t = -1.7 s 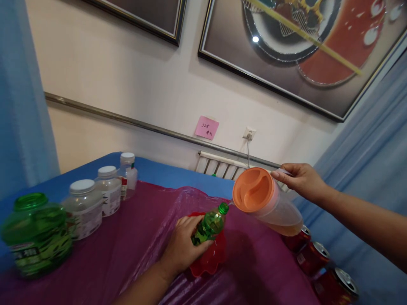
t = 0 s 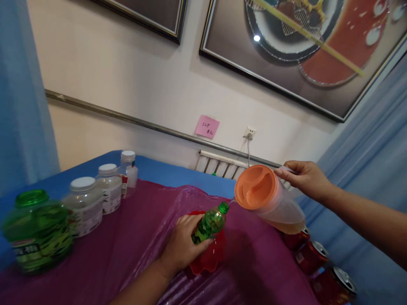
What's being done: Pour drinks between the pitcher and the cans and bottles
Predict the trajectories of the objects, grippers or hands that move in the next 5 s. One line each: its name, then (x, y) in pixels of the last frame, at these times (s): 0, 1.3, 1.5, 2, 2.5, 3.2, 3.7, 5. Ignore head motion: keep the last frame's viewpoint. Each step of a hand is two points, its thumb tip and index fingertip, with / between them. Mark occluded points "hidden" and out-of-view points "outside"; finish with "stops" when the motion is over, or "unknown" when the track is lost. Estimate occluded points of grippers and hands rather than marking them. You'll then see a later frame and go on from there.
right hand: (273, 171)/(287, 182) (274, 171)/(289, 182) (274, 171)/(289, 182) (274, 172)/(291, 182) (274, 172)/(290, 182) (274, 172)/(288, 182) (274, 172)/(288, 182) (266, 178)/(278, 187)

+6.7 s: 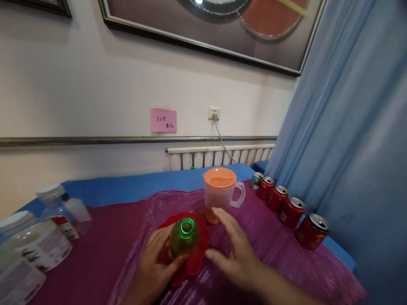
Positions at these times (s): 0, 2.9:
small green plastic bottle: (182, 238) (248, 178)
left hand: (186, 253)/(179, 228) (157, 232)/(157, 223)
right hand: (212, 248)/(218, 212) outside

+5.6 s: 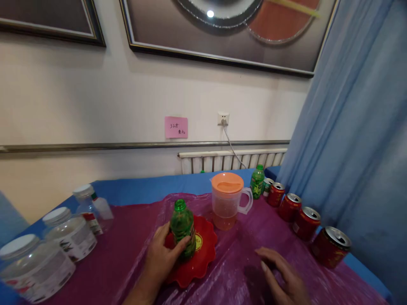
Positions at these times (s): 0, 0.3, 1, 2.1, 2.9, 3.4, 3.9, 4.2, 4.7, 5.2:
clear pitcher with orange lid: (226, 201) (226, 201) (229, 202) (234, 196) stops
green plastic bottle with dark label: (183, 230) (185, 233) (183, 236) (186, 241) stops
left hand: (187, 236)/(179, 223) (191, 240)/(185, 224) (189, 243)/(181, 223) (194, 253)/(188, 228) stops
right hand: (263, 266)/(257, 256) (251, 205)/(253, 199) (244, 184)/(250, 196) (228, 170)/(249, 175) (226, 173)/(246, 177) (224, 173)/(245, 177) unknown

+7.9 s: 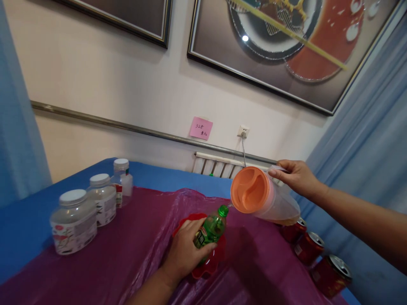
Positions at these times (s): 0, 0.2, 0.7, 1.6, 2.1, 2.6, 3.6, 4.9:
clear pitcher with orange lid: (264, 197) (264, 196) (265, 195) (265, 195) (264, 196) (261, 200) (246, 214) (241, 210)
green plastic bottle with dark label: (211, 230) (210, 230) (211, 230) (211, 231) (211, 231) (211, 231) (204, 222) (207, 230)
left hand: (212, 245)/(211, 221) (212, 245)/(211, 221) (212, 245)/(211, 221) (212, 246)/(211, 221) (212, 247)/(211, 221) (212, 247)/(211, 221) (208, 227)/(202, 215) (210, 240)/(204, 219)
right hand: (267, 171)/(284, 179) (267, 171)/(283, 179) (268, 171)/(283, 178) (269, 170)/(284, 179) (268, 171)/(283, 180) (266, 176)/(280, 184) (269, 199)/(271, 214) (265, 199)/(266, 213)

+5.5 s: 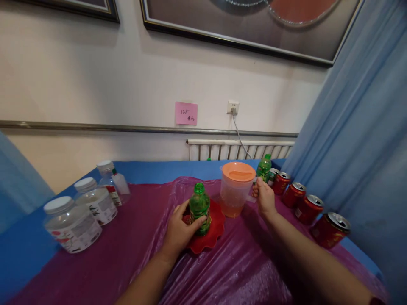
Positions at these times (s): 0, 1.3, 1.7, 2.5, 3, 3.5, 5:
green plastic bottle with dark label: (200, 209) (192, 216) (194, 216) (214, 216) (274, 201) (273, 178) (272, 185)
left hand: (203, 216)/(193, 199) (202, 219)/(194, 202) (203, 220)/(195, 202) (214, 232)/(211, 207) (204, 221)/(204, 203) (200, 212)/(202, 205) (168, 200)/(166, 194)
right hand: (259, 178)/(256, 188) (260, 158)/(265, 172) (253, 175)/(254, 188) (206, 240)/(214, 203) (261, 214)/(271, 195) (266, 177)/(275, 176) outside

